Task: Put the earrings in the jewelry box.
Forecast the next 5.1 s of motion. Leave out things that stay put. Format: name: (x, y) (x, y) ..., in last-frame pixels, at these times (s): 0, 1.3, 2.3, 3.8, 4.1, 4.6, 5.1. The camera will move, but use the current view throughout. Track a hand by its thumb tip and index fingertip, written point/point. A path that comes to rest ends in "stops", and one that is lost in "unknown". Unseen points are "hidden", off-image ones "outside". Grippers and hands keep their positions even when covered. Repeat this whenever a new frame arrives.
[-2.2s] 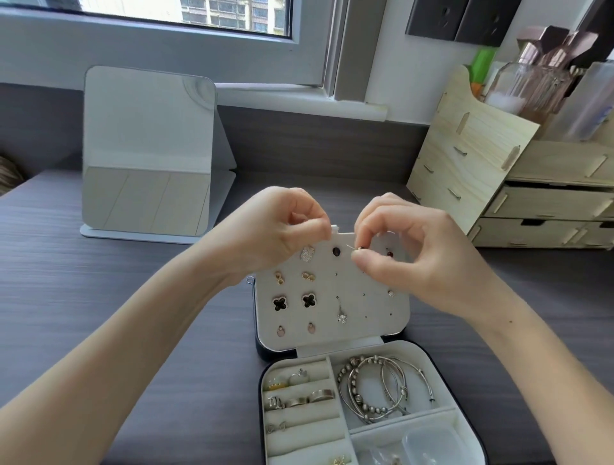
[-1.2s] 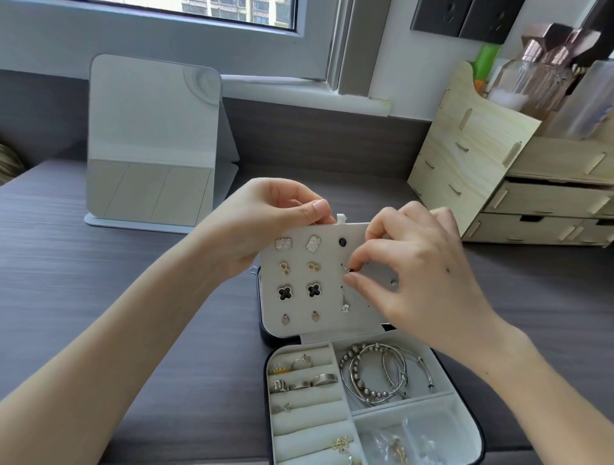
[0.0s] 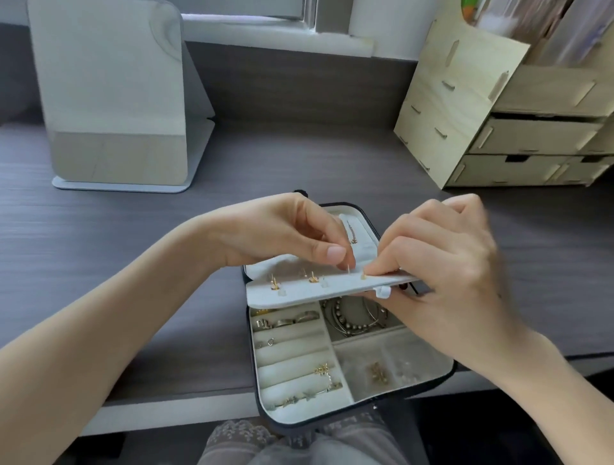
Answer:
black jewelry box with white lining: (341, 314) (341, 314) (341, 314) (374, 292) (396, 243) (388, 239) (388, 239)
left hand: (355, 263)/(359, 269) (355, 267)/(358, 267) (349, 274)/(341, 273) (291, 199)/(284, 208) (313, 176)/(313, 186) (257, 181)/(255, 191) (266, 205)/(266, 205)
right hand: (359, 246)/(378, 267) (351, 247)/(374, 265) (356, 245)/(374, 267) (388, 239)/(423, 241) (408, 198)/(437, 187) (376, 164)/(379, 131) (372, 155)/(376, 127)

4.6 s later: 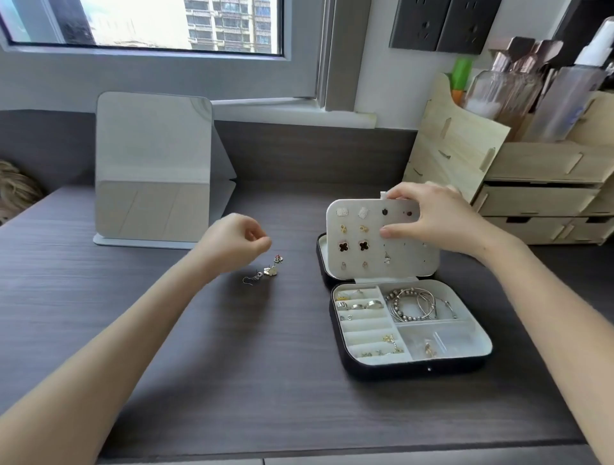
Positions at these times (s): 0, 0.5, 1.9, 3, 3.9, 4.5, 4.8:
yellow stud earring: hidden hidden (324, 276) (348, 327) stops
cream and gold earring: (271, 272) hidden (369, 296) (336, 296) (359, 317) stops
left hand: (268, 239)/(265, 249) (275, 261)/(275, 261) (329, 285)/(336, 279) (343, 305)/(328, 285) (319, 307)/(354, 326) (304, 272)/(331, 277) (235, 235)/(252, 226)
right hand: (376, 227)/(379, 197) (371, 219)/(375, 193) (351, 296)/(364, 302) (325, 301)/(331, 301) (353, 311)/(348, 312) (339, 272)/(339, 281) (281, 252)/(277, 252)

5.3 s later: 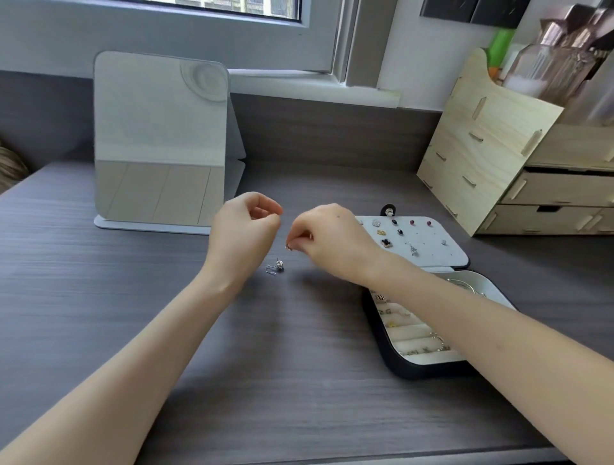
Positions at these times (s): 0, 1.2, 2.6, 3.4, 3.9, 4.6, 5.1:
green stud earring: hidden hidden hidden (353, 232) (408, 310) hidden hidden
pink stud earring: hidden hidden hidden (345, 237) (346, 246) (351, 254) (375, 274)
cream and gold earring: (289, 246) (414, 284) hidden hidden hidden hidden hidden
small round metallic stud earring: hidden hidden hidden (346, 241) hidden hidden (376, 274)
left hand: (271, 218)/(284, 213) (367, 262)/(375, 257) (280, 225)/(288, 233) (344, 242)/(357, 236) (344, 251)/(349, 248) (350, 260)/(355, 255) (374, 281)/(381, 276)
right hand: (295, 235)/(286, 242) (404, 279)/(408, 289) (295, 239)/(295, 235) (359, 233)/(350, 234) (406, 306)/(414, 306) (431, 339)/(392, 304) (376, 283)/(380, 279)

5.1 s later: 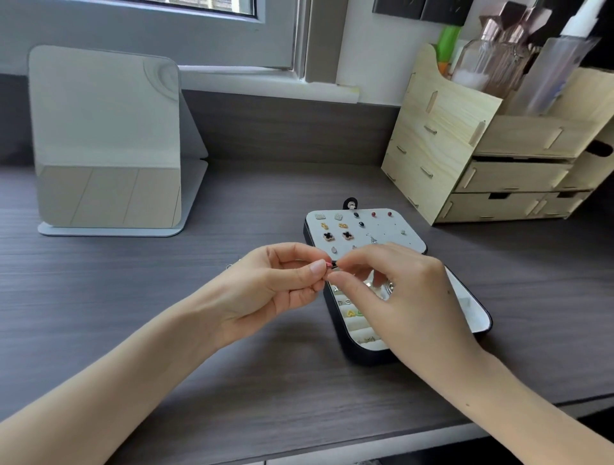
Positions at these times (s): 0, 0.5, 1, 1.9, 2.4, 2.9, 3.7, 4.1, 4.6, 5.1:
pink stud earring: (329, 266) (333, 280) (329, 267) (374, 296) (366, 312) stops
small round metallic stud earring: (332, 266) (329, 268) (327, 270) (326, 267) (334, 278) (352, 284) (377, 303) (354, 328) stops
left hand: (327, 273)/(333, 267) (346, 304)/(328, 276) (327, 285)/(327, 271) (328, 272)/(327, 281) (334, 283)/(333, 290) (351, 284)/(352, 291) (359, 316)/(366, 312) (348, 287)/(355, 290) (235, 182)/(248, 205) (219, 203)/(230, 217)
right hand: (329, 274)/(334, 270) (333, 275)/(328, 284) (334, 262)/(330, 269) (384, 285)/(391, 300) (372, 291)/(388, 313) (344, 292)/(351, 292) (368, 308)/(367, 304) (347, 329)/(349, 328) (345, 331)/(353, 326) (237, 242)/(233, 244)

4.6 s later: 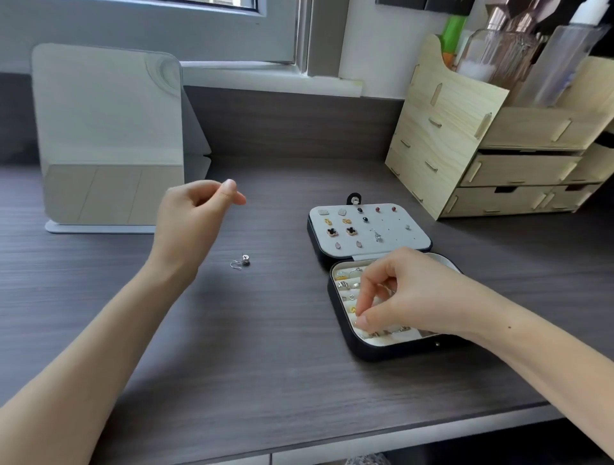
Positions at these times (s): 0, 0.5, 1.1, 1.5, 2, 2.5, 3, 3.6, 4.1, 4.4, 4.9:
small round metallic stud earring: (246, 258) (246, 258) (288, 215) (368, 299) (359, 322) (367, 315) (371, 316) (371, 321) stops
silver dangling hook earring: (240, 264) (240, 264) (240, 264) hidden hidden hidden (268, 254) (344, 212) (412, 155) (413, 162) (414, 175)
left hand: (238, 178)/(252, 201) (222, 199)/(234, 213) (257, 211)/(266, 225) (258, 252)/(251, 253) (250, 246)/(246, 254) (255, 235)/(256, 239) (280, 235)/(281, 240) (334, 210)/(335, 205) (400, 169)/(402, 155) (407, 178)/(398, 182) (398, 184)/(401, 191)
right hand: (349, 326)/(358, 321) (241, 238)/(237, 240) (290, 206)/(285, 214) (361, 301)/(375, 292) (351, 326)/(368, 324) (363, 319)/(362, 322) (364, 319)/(369, 324) (396, 223)/(392, 211) (405, 160)/(399, 147) (398, 172)/(399, 158) (399, 172)/(397, 176)

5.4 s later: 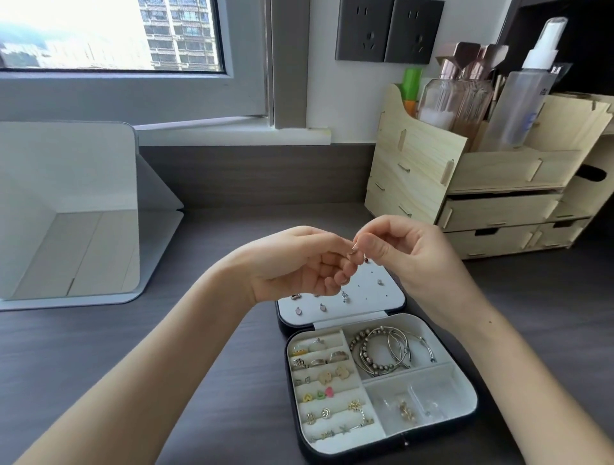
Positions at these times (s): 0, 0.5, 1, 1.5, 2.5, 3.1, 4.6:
silver dangling hook earring: (362, 255) (369, 263) (360, 276) (354, 269) (360, 265) (363, 269) (367, 289)
left hand: (361, 250)/(365, 268) (301, 252)/(295, 264) (321, 245)/(313, 243) (318, 243)/(321, 248) (325, 212)/(321, 221) stops
right hand: (356, 238)/(351, 245) (360, 242)/(367, 259) (357, 261)/(371, 282) (353, 256)/(367, 274) (360, 252)/(363, 267) (373, 247)/(370, 258) (364, 272)/(374, 274)

